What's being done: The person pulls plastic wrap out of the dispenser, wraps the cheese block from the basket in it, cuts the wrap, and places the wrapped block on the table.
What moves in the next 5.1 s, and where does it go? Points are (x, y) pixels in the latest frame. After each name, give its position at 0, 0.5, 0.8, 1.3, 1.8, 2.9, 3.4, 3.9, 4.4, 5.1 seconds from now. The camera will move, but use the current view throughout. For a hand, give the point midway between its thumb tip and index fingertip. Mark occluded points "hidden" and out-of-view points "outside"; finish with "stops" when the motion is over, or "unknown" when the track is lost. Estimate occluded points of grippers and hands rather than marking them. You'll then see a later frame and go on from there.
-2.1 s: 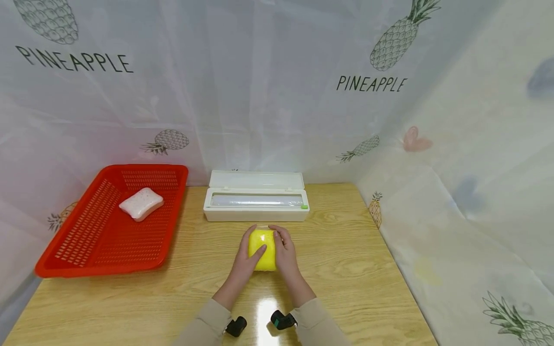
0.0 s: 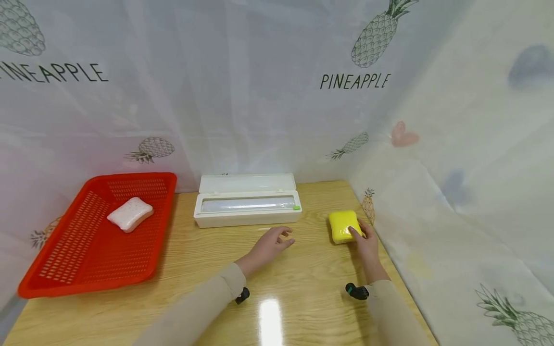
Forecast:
left hand: (294, 239) (267, 237) (245, 229) (220, 214) (213, 207) (210, 202) (205, 199) (205, 200) (205, 200) (204, 196)
right hand: (359, 225) (351, 228) (323, 216) (285, 209) (280, 208) (278, 204) (281, 203) (287, 201) (284, 204) (290, 194)

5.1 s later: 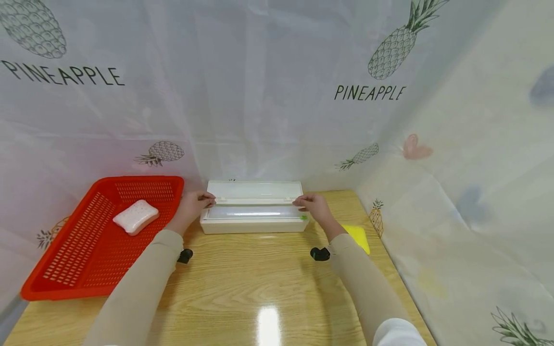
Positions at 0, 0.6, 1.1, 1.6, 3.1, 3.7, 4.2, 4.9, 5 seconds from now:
clear plastic wrap sheet: (255, 205) (255, 198) (255, 190) (254, 178) (255, 198) (254, 215) (253, 242) (252, 277) (253, 278)
left hand: (211, 201) (207, 190) (202, 172) (195, 148) (188, 192) (178, 219) (175, 270) (183, 336) (186, 337)
right hand: (298, 202) (303, 184) (307, 164) (312, 142) (329, 182) (333, 213) (332, 256) (321, 316) (319, 319)

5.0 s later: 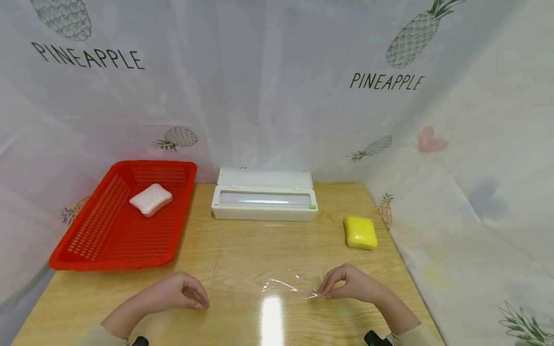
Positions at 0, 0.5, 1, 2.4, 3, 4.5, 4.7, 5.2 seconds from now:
left hand: (201, 312) (211, 304) (209, 302) (230, 261) (224, 291) (165, 198) (162, 196) (156, 206)
right hand: (328, 303) (323, 305) (326, 304) (304, 243) (308, 272) (269, 230) (261, 236) (256, 269)

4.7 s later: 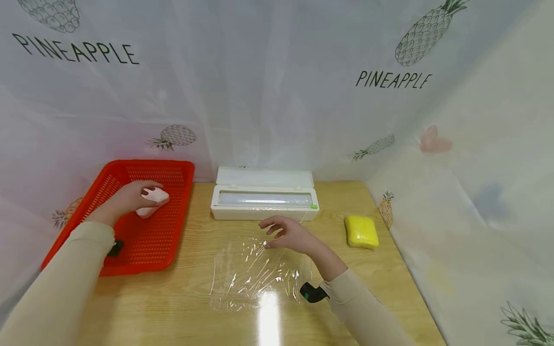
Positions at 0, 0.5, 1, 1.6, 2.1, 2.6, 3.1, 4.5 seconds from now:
white speckled cheese block: (151, 201) (153, 199) (154, 200) (142, 191) (204, 221) (260, 267) (262, 259) (264, 266)
left hand: (158, 198) (152, 207) (152, 198) (139, 196) (198, 235) (257, 283) (247, 276) (241, 280)
right hand: (263, 239) (258, 272) (273, 279) (293, 279) (278, 281) (276, 265) (278, 271) (291, 276)

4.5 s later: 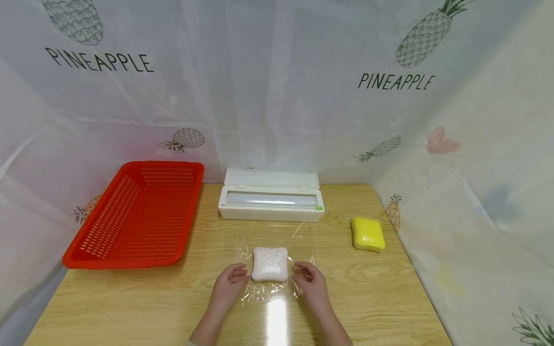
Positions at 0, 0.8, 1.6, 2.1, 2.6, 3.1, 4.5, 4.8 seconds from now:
left hand: (247, 276) (224, 257) (220, 288) (222, 300) (223, 311) (220, 311) (216, 289) (218, 281)
right hand: (296, 274) (311, 269) (314, 286) (317, 295) (315, 306) (318, 312) (321, 289) (324, 280)

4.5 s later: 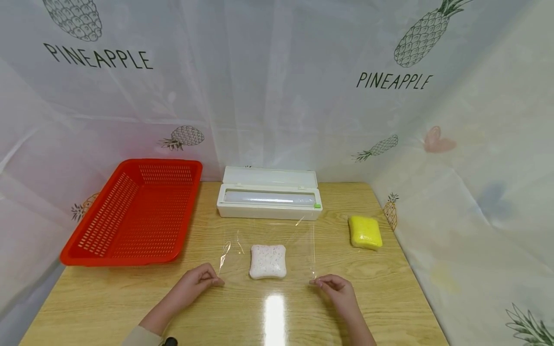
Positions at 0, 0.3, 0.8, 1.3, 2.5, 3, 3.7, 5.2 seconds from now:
left hand: (215, 287) (217, 278) (220, 265) (224, 261) (226, 269) (228, 265) (233, 278) (262, 282)
right hand: (319, 286) (322, 278) (319, 261) (311, 256) (307, 261) (306, 263) (304, 275) (275, 276)

